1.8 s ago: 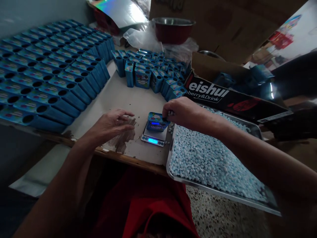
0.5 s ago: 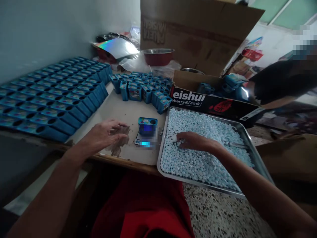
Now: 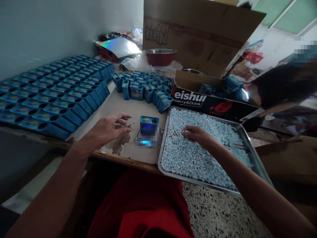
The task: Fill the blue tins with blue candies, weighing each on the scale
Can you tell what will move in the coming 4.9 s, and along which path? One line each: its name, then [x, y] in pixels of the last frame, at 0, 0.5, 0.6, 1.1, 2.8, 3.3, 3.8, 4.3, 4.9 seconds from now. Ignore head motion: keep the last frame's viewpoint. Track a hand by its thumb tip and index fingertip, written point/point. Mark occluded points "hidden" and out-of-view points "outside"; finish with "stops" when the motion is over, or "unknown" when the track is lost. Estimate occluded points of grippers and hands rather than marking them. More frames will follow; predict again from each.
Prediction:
blue candy tin: [149, 125] [149, 125] [149, 125] [149, 125] [101, 71] hidden hidden hidden hidden
blue candy tin: hidden hidden hidden hidden hidden [117, 82] [111, 59] [145, 103] [149, 125]
blue candy tin: hidden hidden hidden hidden hidden hidden [118, 57] [151, 100] [147, 99]
left hand: [132, 129]/[131, 118] [133, 126]/[134, 118] [130, 127]/[131, 119] [132, 124]/[133, 116] [106, 74]/[107, 71] [115, 78]/[120, 77] [110, 48]/[114, 48] [141, 96]/[148, 98] [154, 120]/[154, 121]
right hand: [181, 132]/[184, 133] [157, 120]/[158, 120] [154, 118]/[154, 120] [152, 111]/[153, 114] unknown

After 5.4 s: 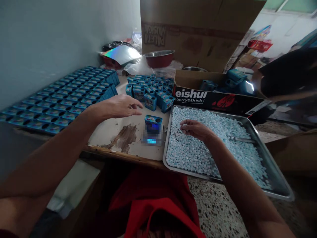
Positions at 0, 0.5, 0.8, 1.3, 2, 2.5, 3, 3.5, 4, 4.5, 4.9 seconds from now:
left hand: [142, 113]/[144, 109] [138, 112]/[138, 107] [138, 120]/[139, 105] [139, 124]/[142, 115] [148, 117]/[147, 114] [153, 118]/[152, 117] [139, 111]/[140, 108] [135, 114]/[135, 111] [134, 116]/[134, 112] [142, 120]/[144, 113] [144, 121]/[145, 113]
right hand: [180, 128]/[181, 125] [160, 117]/[161, 114] [157, 116]/[159, 114] [161, 119]/[155, 121] [188, 128]/[192, 129] [193, 142]/[191, 135] [184, 135]/[184, 133] [162, 120]/[158, 120] [152, 116]/[154, 114] [150, 112]/[155, 111] [150, 111]/[156, 110]

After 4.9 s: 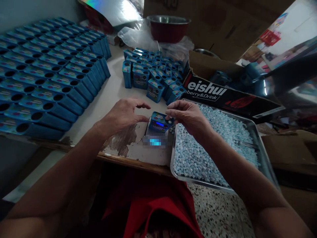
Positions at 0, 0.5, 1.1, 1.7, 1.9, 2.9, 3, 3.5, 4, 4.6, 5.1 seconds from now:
left hand: [150, 119]/[151, 108] [147, 117]/[147, 107] [147, 116]/[145, 108] [146, 117]/[146, 107] [143, 115]/[143, 105] [148, 112]/[146, 104] [150, 111]/[148, 105] [163, 116]/[162, 115] [157, 108]/[156, 104] [138, 99]/[138, 94] [144, 111]/[143, 101]
right hand: [165, 112]/[169, 109] [186, 116]/[184, 116] [192, 144]/[189, 144] [185, 124]/[183, 124] [174, 121]/[171, 121] [181, 113]/[179, 114] [174, 114]/[173, 116] [176, 125]/[174, 125] [175, 123]/[174, 123] [173, 115]/[173, 116] [175, 113]/[175, 112]

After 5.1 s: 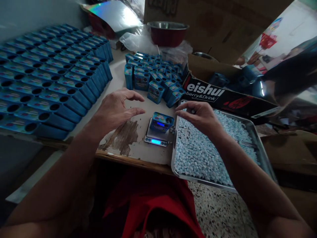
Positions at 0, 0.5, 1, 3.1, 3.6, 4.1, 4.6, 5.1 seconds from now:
blue candy tin: [156, 92] [156, 92] [156, 92] [156, 92] [156, 92] [160, 125] stops
left hand: [145, 111]/[143, 102] [155, 115]/[153, 105] [150, 115]/[148, 104] [121, 74]/[115, 61] [137, 121]/[140, 110] [155, 131]/[157, 114] [141, 125]/[143, 114] [139, 120]/[142, 110]
right hand: [175, 113]/[174, 113] [193, 120]/[187, 119] [173, 120]/[167, 113] [182, 147]/[183, 134] [195, 140]/[193, 140] [189, 130]/[188, 128] [169, 123]/[165, 122] [179, 110]/[177, 108]

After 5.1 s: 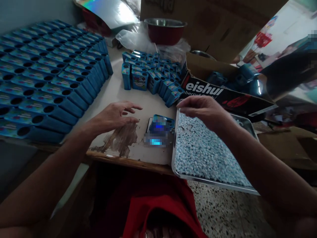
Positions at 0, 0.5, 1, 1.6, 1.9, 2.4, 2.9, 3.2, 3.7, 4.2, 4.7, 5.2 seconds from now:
blue candy tin: [162, 125] [162, 125] [162, 125] [162, 125] [161, 124] [162, 125] [181, 126] [180, 121] [180, 118] [175, 118] [164, 122] [163, 125]
left hand: [139, 120]/[141, 110] [163, 115]/[162, 111] [166, 120]/[166, 119] [174, 107]/[172, 102] [158, 127]/[164, 108] [155, 130]/[159, 110] [177, 122]/[187, 121] [175, 119]/[184, 116] [174, 121]/[186, 120] [175, 120]/[175, 113] [169, 127]/[164, 116] [162, 124]/[158, 108]
right hand: [179, 110]/[177, 108] [193, 127]/[192, 125] [194, 132]/[190, 132] [194, 128]/[192, 134] [195, 124]/[195, 123] [185, 142]/[183, 143] [190, 119]/[182, 123] [190, 123]/[188, 123] [191, 121]/[188, 121] [186, 129]/[185, 123] [199, 108]/[191, 111] [173, 116]/[170, 121]

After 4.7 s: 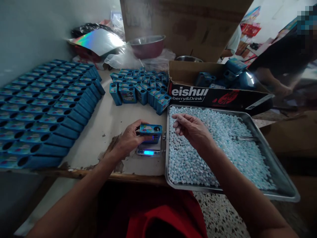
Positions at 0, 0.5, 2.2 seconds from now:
blue candy tin: [150, 133] [147, 136] [87, 56]
left hand: [155, 137]/[150, 127] [146, 136]/[141, 121] [92, 65]/[81, 46]
right hand: [176, 116]/[172, 118] [154, 126]/[154, 132] [170, 103]/[166, 105]

